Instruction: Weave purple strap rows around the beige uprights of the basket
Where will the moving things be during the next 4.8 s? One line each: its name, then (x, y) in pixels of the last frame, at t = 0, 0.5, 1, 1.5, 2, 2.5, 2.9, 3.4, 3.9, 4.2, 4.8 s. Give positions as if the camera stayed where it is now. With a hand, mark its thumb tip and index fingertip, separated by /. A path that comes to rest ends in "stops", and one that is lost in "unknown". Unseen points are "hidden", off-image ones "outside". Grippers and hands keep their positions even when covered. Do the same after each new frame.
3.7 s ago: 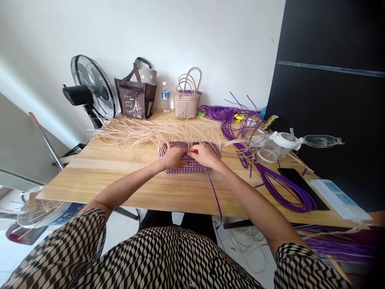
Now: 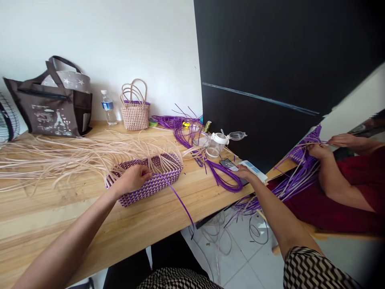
left hand: (151, 175)/(143, 180) (152, 174)/(143, 180) (152, 175)/(144, 181) (152, 175)/(144, 181) (152, 175)/(144, 181) (151, 171)/(145, 177) (145, 170)/(140, 178) (143, 174)/(143, 180) (144, 176)/(140, 181) (147, 171)/(147, 176) (152, 183)/(144, 186)

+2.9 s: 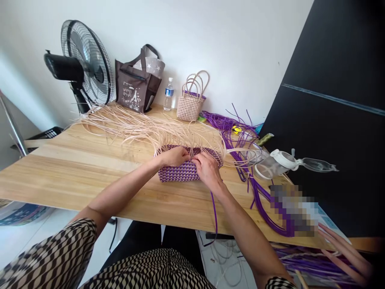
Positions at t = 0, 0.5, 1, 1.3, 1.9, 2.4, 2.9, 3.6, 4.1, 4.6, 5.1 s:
purple and beige woven basket in progress: (188, 166) (189, 169) (189, 170) (189, 170) (190, 172) (190, 172) (188, 171) (192, 167) (188, 170) (194, 171) (203, 171)
long purple weaving strap: (214, 209) (217, 206) (211, 207) (211, 205) (213, 204) (213, 205) (212, 203) (209, 206) (201, 196) (211, 204) (234, 208)
left hand: (190, 159)/(183, 164) (187, 162)/(186, 167) (187, 164)/(183, 167) (192, 160)/(190, 165) (192, 173)/(184, 173) (191, 176)/(186, 174) (189, 172)/(186, 172) (193, 155)/(196, 160) (186, 170)/(187, 168) unknown
right hand: (193, 159)/(192, 162) (197, 160)/(194, 163) (195, 155)/(197, 160) (196, 155)/(197, 159) (197, 157)/(195, 160) (190, 167)/(196, 170) (197, 163)/(194, 164) (207, 191)/(203, 191) (203, 196)/(198, 196) (213, 188)/(207, 187) (228, 175)/(226, 169)

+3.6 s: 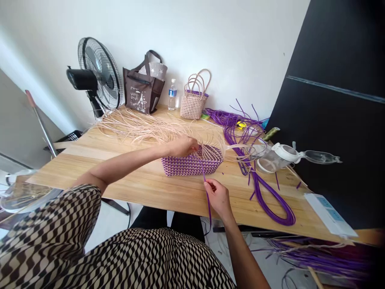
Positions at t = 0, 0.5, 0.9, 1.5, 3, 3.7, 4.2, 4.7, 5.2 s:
purple and beige woven basket in progress: (191, 161) (188, 164) (194, 164) (201, 164) (195, 170) (194, 172) (197, 175) (197, 176) (194, 175)
long purple weaving strap: (208, 195) (201, 187) (210, 194) (230, 196) (218, 193) (190, 198) (188, 189) stops
left hand: (192, 150)/(195, 154) (187, 163)/(187, 162) unknown
right hand: (206, 182)/(203, 182) (202, 186)/(198, 187) (212, 179)/(207, 180) (224, 167)/(223, 162) (202, 148)/(199, 145) (205, 165)/(201, 171) (203, 145)/(202, 145) (200, 148)/(198, 147) (201, 144)/(203, 148)

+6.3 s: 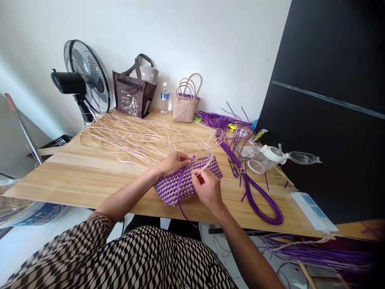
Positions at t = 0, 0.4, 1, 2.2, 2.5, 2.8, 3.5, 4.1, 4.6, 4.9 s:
long purple weaving strap: (179, 197) (176, 193) (182, 191) (208, 158) (218, 202) (220, 197) (222, 205) (220, 192) stops
left hand: (194, 163)/(191, 167) (188, 159)/(186, 163) (189, 156)/(187, 161) (195, 161)/(193, 166) (195, 161)/(192, 165) (195, 161)/(193, 167) (193, 162)/(190, 168) stops
right hand: (196, 174)/(192, 176) (273, 218)/(265, 221) (217, 229)/(222, 249) (215, 160)/(214, 162) (203, 175)/(204, 179) (198, 160)/(200, 162) (196, 157)/(198, 149) (192, 149)/(192, 151) unknown

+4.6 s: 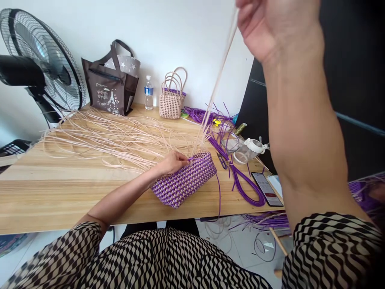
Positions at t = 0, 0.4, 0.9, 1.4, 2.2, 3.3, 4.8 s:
purple and beige woven basket in progress: (183, 180) (184, 179) (180, 183) (181, 182) (185, 183) (185, 187) (189, 190)
long purple weaving strap: (219, 188) (219, 188) (217, 195) (203, 191) (231, 186) (235, 200) (222, 198)

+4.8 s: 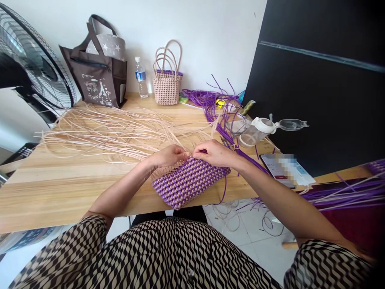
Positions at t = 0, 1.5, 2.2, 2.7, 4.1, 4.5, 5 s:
purple and beige woven basket in progress: (189, 181) (191, 181) (191, 186) (191, 180) (189, 190) (187, 186) (193, 187)
long purple weaving strap: (226, 186) (228, 190) (236, 192) (238, 193) (236, 190) stops
left hand: (193, 156)/(190, 165) (185, 157)/(181, 162) (199, 164)/(196, 168) (189, 164)/(189, 167) (186, 178)/(182, 180) (183, 173)/(173, 176) (184, 175)/(176, 169)
right hand: (194, 155)/(196, 160) (198, 159)/(198, 163) (199, 158)/(203, 163) (204, 155)/(205, 158) (185, 171)/(187, 174) (187, 163)/(188, 168) (189, 156)/(186, 160)

